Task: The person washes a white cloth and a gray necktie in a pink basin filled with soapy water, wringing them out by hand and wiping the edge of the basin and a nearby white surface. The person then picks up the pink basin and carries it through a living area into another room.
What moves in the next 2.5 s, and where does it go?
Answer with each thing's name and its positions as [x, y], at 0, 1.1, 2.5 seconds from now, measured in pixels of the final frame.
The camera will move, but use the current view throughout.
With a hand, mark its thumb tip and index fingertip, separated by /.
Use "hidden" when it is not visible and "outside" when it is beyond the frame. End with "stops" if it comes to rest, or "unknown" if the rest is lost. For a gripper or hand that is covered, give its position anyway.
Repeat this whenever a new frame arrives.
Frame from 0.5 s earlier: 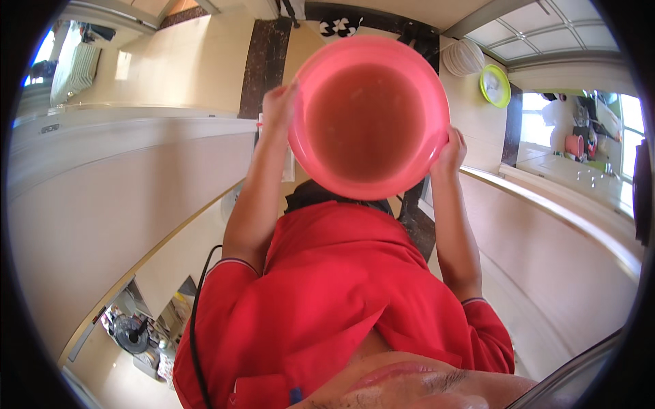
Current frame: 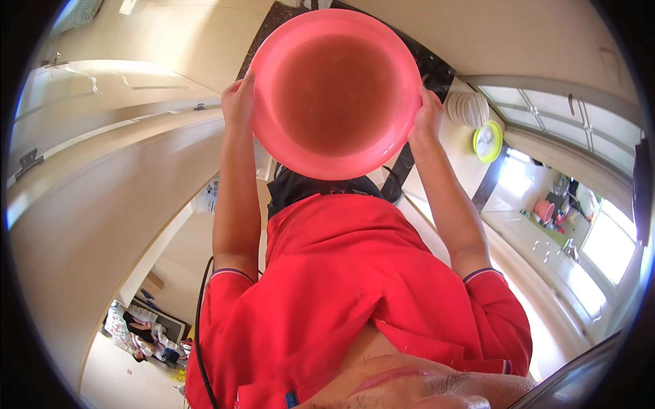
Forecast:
pink plastic basin: [335, 94] outside outside
left hand: [248, 67]/[258, 81] [127, 6]/[136, 14] unknown
right hand: [420, 86]/[417, 94] outside outside

